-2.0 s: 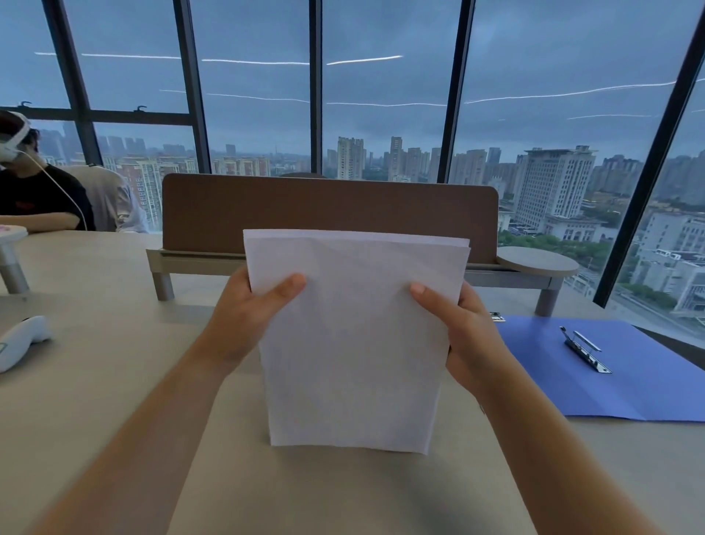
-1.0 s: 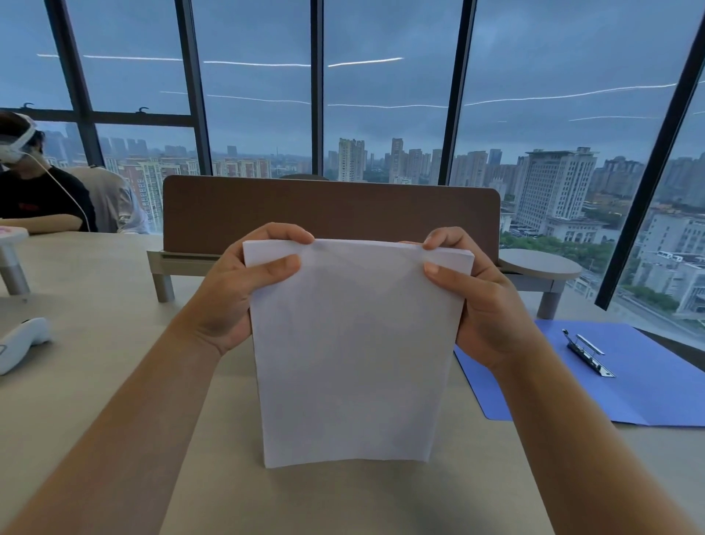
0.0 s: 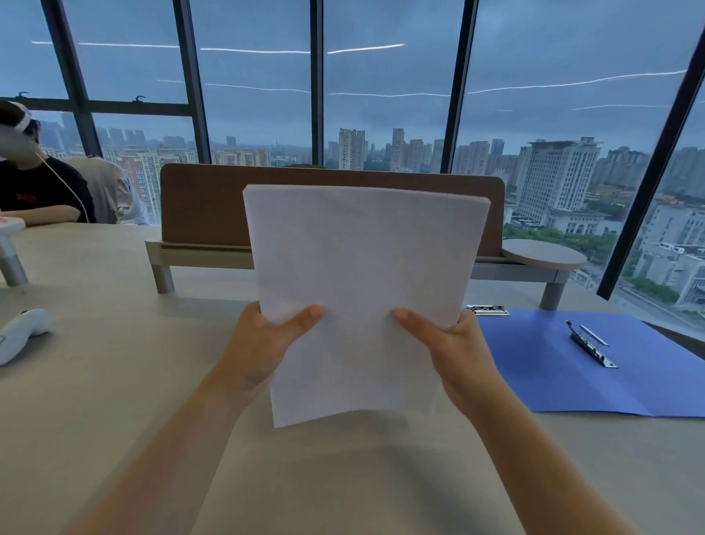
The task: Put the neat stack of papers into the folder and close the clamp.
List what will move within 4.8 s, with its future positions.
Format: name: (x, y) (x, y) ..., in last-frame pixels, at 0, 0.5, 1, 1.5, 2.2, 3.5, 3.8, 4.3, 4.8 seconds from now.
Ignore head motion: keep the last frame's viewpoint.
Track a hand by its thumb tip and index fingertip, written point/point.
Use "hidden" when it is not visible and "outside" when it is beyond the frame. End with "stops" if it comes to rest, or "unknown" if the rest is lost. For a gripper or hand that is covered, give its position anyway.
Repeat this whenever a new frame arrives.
stack of white papers: (361, 300) (359, 311) (362, 321) (446, 337) (523, 331) (366, 378) (371, 368) (366, 382) (414, 388)
blue folder with metal clamp: (586, 361) (586, 361) (586, 361) (586, 361) (697, 353) (271, 406) (273, 383) stops
left hand: (324, 309)/(324, 292) (331, 345)/(328, 327) (333, 356)/(329, 345) (427, 359)/(419, 360) (543, 397)/(539, 389) (293, 369)/(306, 372) (303, 345)/(319, 358) (315, 360)/(322, 358) (325, 357)/(326, 356)
right hand: (397, 315)/(396, 309) (390, 354)/(391, 339) (390, 373)/(387, 365) (493, 352)/(483, 363) (567, 358)/(561, 365) (406, 385)/(404, 395) (414, 381)/(406, 390) (416, 380)/(404, 387) (449, 383)/(442, 381)

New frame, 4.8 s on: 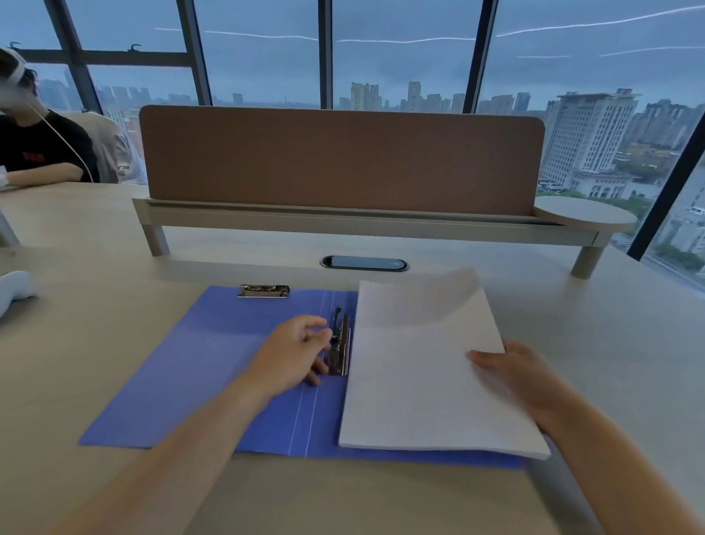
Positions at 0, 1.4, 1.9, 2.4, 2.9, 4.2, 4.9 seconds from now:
stack of white papers: (427, 364) (410, 365) (413, 366) (410, 368) stops
blue folder with metal clamp: (314, 386) (310, 382) (312, 378) (313, 377) (314, 382) (312, 380) (309, 370)
left hand: (327, 328)/(328, 327) (335, 337)/(338, 314) (324, 320)/(332, 315) (328, 329)/(334, 323) (331, 356)/(336, 339) (320, 358)/(320, 337) (222, 326)/(198, 321)
right hand: (468, 360)/(460, 357) (452, 344)/(447, 347) (468, 348)/(453, 348) (461, 341)/(462, 350) (451, 354)/(467, 344) (369, 412)/(354, 368) (367, 413)/(353, 369)

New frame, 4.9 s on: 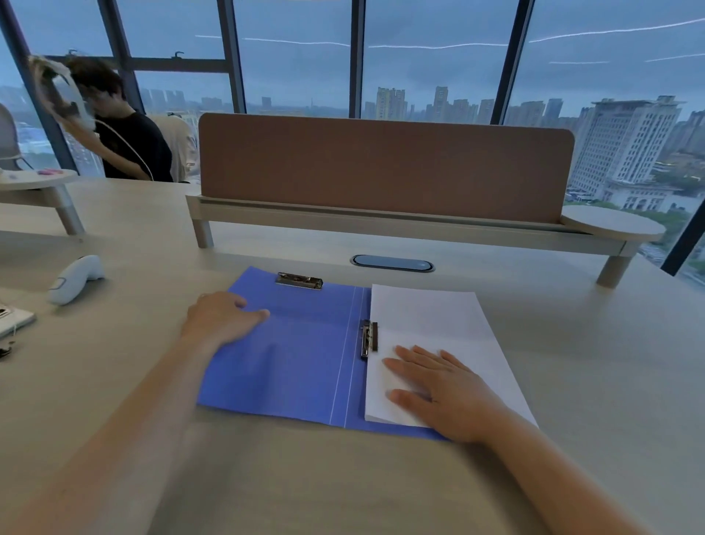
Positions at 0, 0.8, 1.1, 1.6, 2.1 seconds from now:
blue folder with metal clamp: (342, 355) (458, 361) (438, 360) (423, 361) (507, 377)
left hand: (269, 310)/(245, 306) (469, 329)/(452, 308) (416, 349)/(407, 326) (403, 344)/(400, 324) (461, 353)/(458, 337)
right hand: (399, 391)/(384, 355) (417, 397)/(409, 362) (444, 399)/(435, 374) (428, 346)/(430, 323) (487, 363)/(493, 349)

